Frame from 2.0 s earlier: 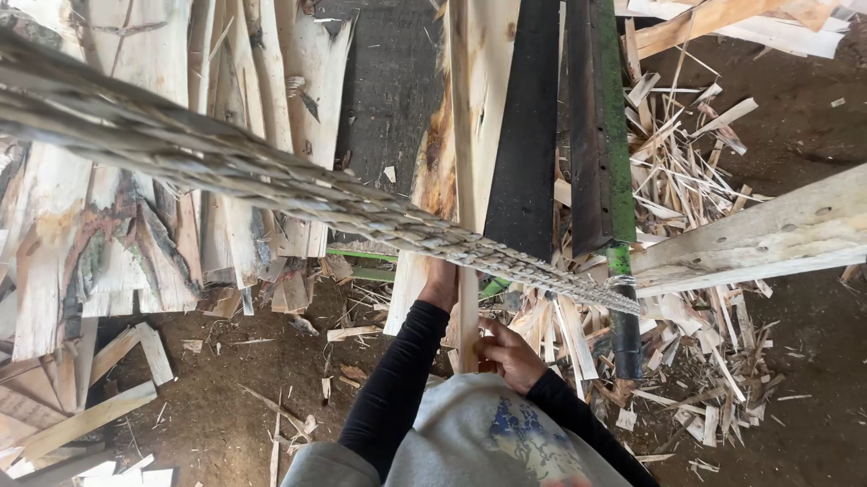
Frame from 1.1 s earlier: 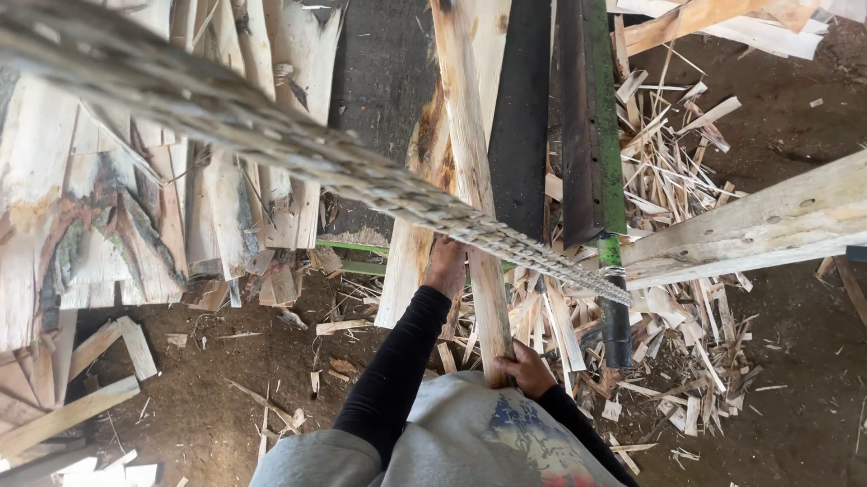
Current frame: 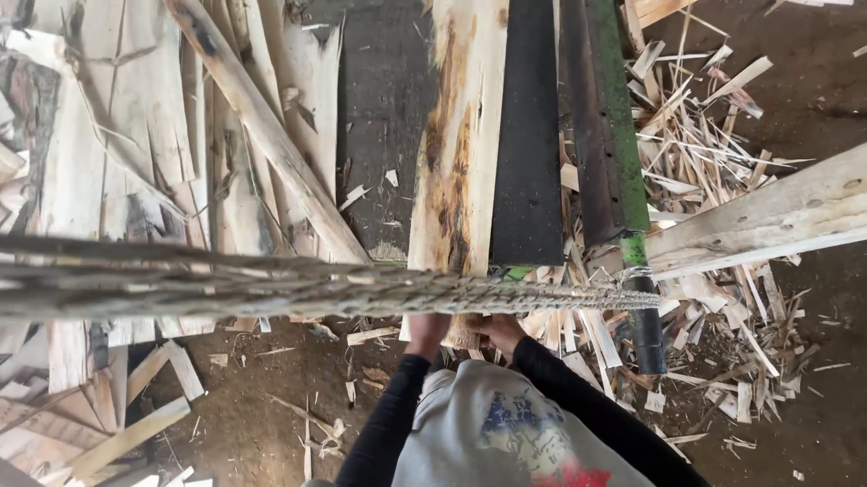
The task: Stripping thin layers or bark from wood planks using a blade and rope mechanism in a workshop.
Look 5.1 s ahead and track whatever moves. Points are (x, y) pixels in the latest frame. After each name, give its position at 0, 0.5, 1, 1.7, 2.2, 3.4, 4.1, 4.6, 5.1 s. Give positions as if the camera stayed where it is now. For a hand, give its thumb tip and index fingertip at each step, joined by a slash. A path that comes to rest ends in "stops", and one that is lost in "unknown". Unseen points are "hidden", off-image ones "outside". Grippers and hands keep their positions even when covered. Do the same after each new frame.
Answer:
long pale veneer sheet: (458, 142) (467, 99) (500, 146) (515, 154) (515, 158) (515, 155) (518, 163) (522, 172) (512, 177)
green cutter blade with black handle: (607, 129) (607, 129) (607, 129) (588, 110) (572, 116) (570, 125) (571, 146) (568, 163) (565, 173)
left hand: (448, 287)/(445, 282) (485, 227)/(474, 196) (475, 260)/(462, 230) (487, 307)/(473, 281) (499, 292)/(486, 267) (505, 280)/(490, 254) (514, 250)/(500, 231) (518, 225)/(507, 206) (498, 222)/(497, 215)
right hand: (470, 320)/(472, 307) (474, 327)/(487, 312) (516, 305)/(547, 283) (596, 316)/(598, 292) (582, 318)/(596, 274) (581, 312)/(585, 284) (580, 323)/(593, 286) (573, 320)/(590, 294) (566, 322)/(585, 296)

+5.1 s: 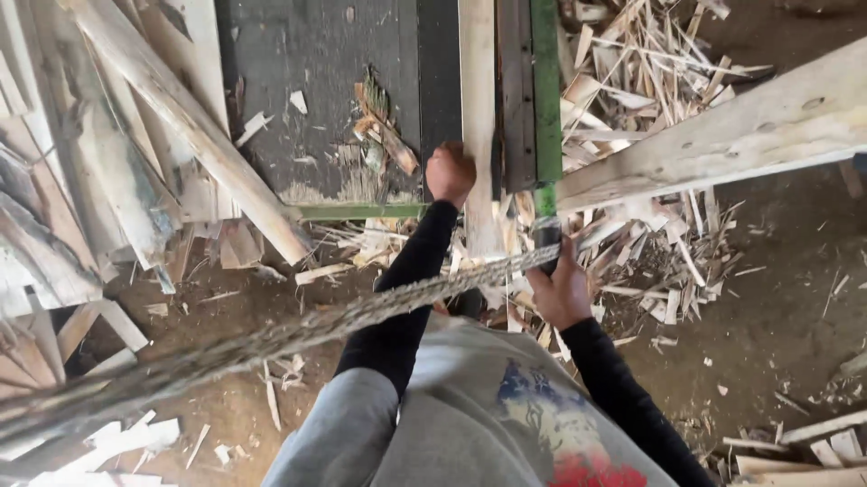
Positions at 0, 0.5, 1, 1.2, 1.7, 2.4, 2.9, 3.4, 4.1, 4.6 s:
long pale veneer sheet: (478, 95) (458, 103) (467, 113) (469, 83) (437, 75) (230, 124) (207, 172) (218, 200) (217, 225) (229, 208)
green cutter blade with black handle: (532, 92) (566, 92) (575, 85) (575, 85) (575, 85) (575, 85) (532, 107) (508, 69) (428, 87) (428, 87)
left hand: (465, 150)/(464, 141) (445, 200)/(439, 195) (451, 213)/(449, 208) (461, 208)/(455, 201) (451, 169)/(451, 153) (287, 141)/(280, 126) (324, 158)/(316, 151) (335, 209)/(337, 200) (284, 239)/(268, 242) (248, 243)/(260, 237)
right hand: (530, 265)/(552, 236) (602, 263)/(567, 237) (490, 258)/(511, 244) (482, 271)/(480, 250) (478, 294)/(479, 294) (578, 253)/(593, 234) (532, 287)/(555, 239) (571, 256)/(592, 224) (512, 283)/(514, 278) (505, 289)/(515, 284)

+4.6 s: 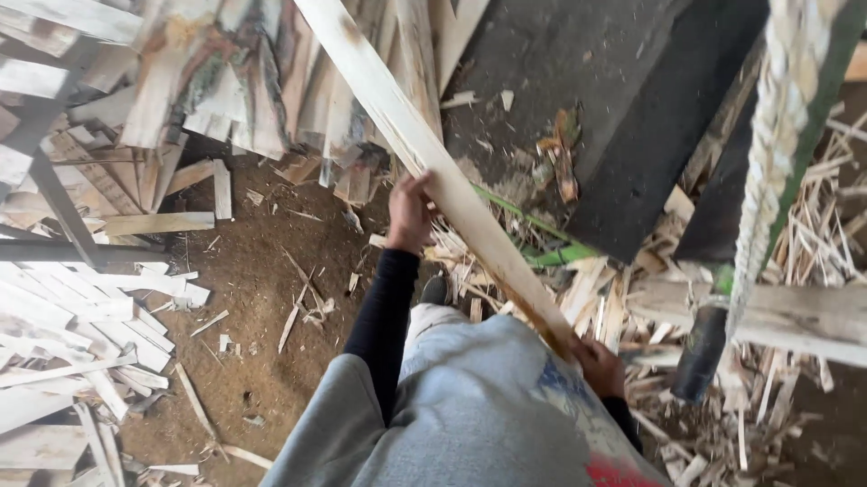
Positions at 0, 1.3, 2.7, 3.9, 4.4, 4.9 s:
narrow wood strip with dark knot: (417, 61) (417, 61) (417, 61) (418, 30) (314, 49) hidden
long pale veneer sheet: (413, 142) (509, 105) (461, 73) (470, 59) outside hidden
green cutter blade with black handle: (772, 149) (793, 190) (771, 96) (773, 116) stops
left hand: (425, 174)/(433, 176) (490, 122)/(499, 122) (467, 134)/(453, 118) (499, 198)/(489, 200) (355, 159)/(381, 154) (535, 205)/(529, 203)
right hand: (573, 346)/(578, 348) (679, 336)/(713, 306) (692, 304)/(687, 303) (541, 312)/(545, 291) (462, 228)/(470, 185) (521, 337)/(538, 332)

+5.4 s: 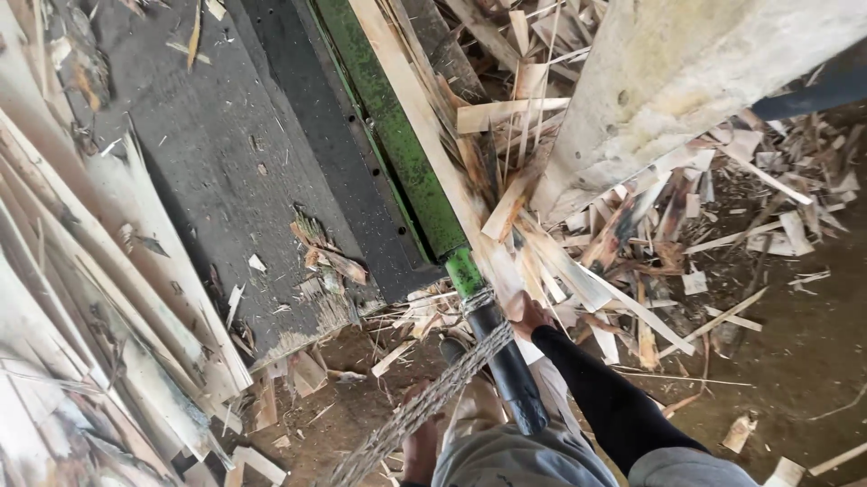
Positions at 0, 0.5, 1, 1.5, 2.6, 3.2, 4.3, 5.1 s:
brown-stained veneer strip: (447, 156) (440, 133) (483, 189) (498, 134) (324, 219) (312, 209) (354, 226) (219, 304)
left hand: (425, 393)/(428, 383) (431, 394)/(433, 382) (440, 388)/(442, 388) (354, 293)/(350, 258) (268, 72)/outside (326, 255)/(323, 244) (388, 307)/(391, 311) (224, 294)/(222, 283)
right hand: (505, 321)/(524, 287) (517, 297)/(525, 269) (540, 283)/(542, 254) (608, 269)/(615, 229) (443, 417)/(424, 360) (541, 353)/(533, 320) (438, 366)/(444, 357) (514, 385)/(501, 364)

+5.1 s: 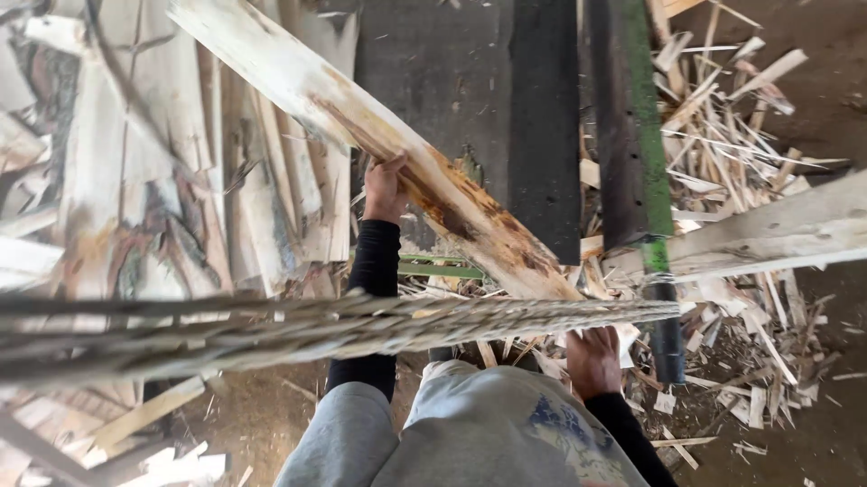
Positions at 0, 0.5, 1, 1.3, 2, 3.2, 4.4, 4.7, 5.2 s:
green cutter blade with black handle: (631, 129) (631, 129) (631, 129) (631, 129) (631, 129) (683, 152) (637, 162) (628, 162) (648, 145)
brown-stained veneer strip: (393, 156) (323, 167) (451, 214) (453, 211) (496, 201) (517, 167) (489, 163) (425, 165) (499, 182)
left hand: (401, 151)/(399, 144) (382, 159)/(382, 161) (407, 211)/(392, 191) (381, 210)/(364, 198) (458, 207)/(454, 206) (434, 204)/(406, 177) (405, 159)/(412, 171) (403, 167)/(412, 172) (492, 235)/(488, 221)
right hand: (566, 350)/(565, 328) (554, 339)/(569, 345) (558, 321)/(557, 306) (540, 327)/(537, 317) (458, 297)/(460, 286) (696, 348)/(663, 290) (618, 333)/(633, 309) (603, 339)/(615, 319) (636, 335)/(636, 314)

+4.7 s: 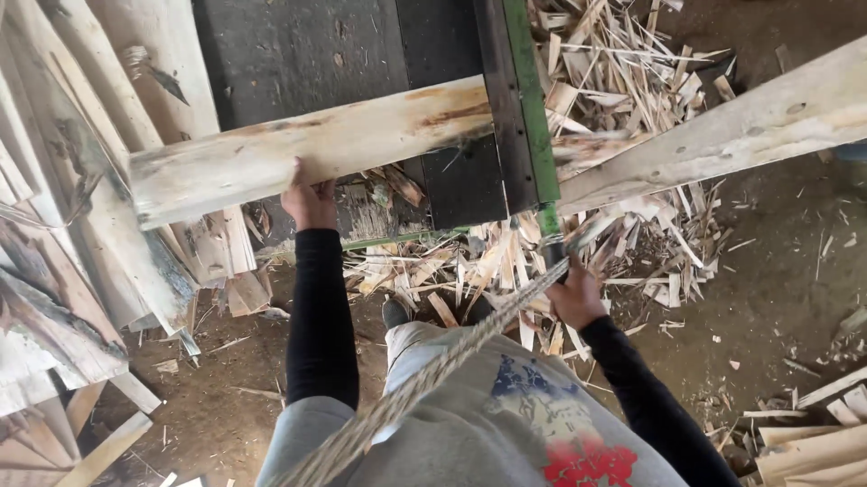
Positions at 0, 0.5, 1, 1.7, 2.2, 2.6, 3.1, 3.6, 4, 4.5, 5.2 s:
green cutter blade with black handle: (518, 108) (536, 92) (548, 80) (532, 79) (531, 86) (553, 91) (534, 111) (533, 105) (552, 70) hidden hidden
brown-stained veneer strip: (318, 149) (401, 151) (434, 148) (473, 95) (474, 98) (479, 111) (480, 111) (450, 137) (433, 172) (335, 250) outside
left hand: (293, 159)/(306, 160) (410, 211)/(403, 196) (414, 266)/(413, 266) (482, 182)/(471, 187) (479, 173)/(467, 178) (476, 172)/(468, 181) (479, 173)/(472, 176) (459, 238)/(453, 241) (488, 262)/(488, 269) (474, 346)/(463, 332) outside
right hand: (548, 283)/(555, 258) (575, 277)/(570, 256) (575, 272)/(579, 241) (562, 264)/(576, 232) (569, 267)/(580, 232) (597, 260)/(594, 243) (553, 277)/(573, 239) (561, 280)/(559, 269) (599, 249)/(584, 235) (513, 325)/(502, 308) outside

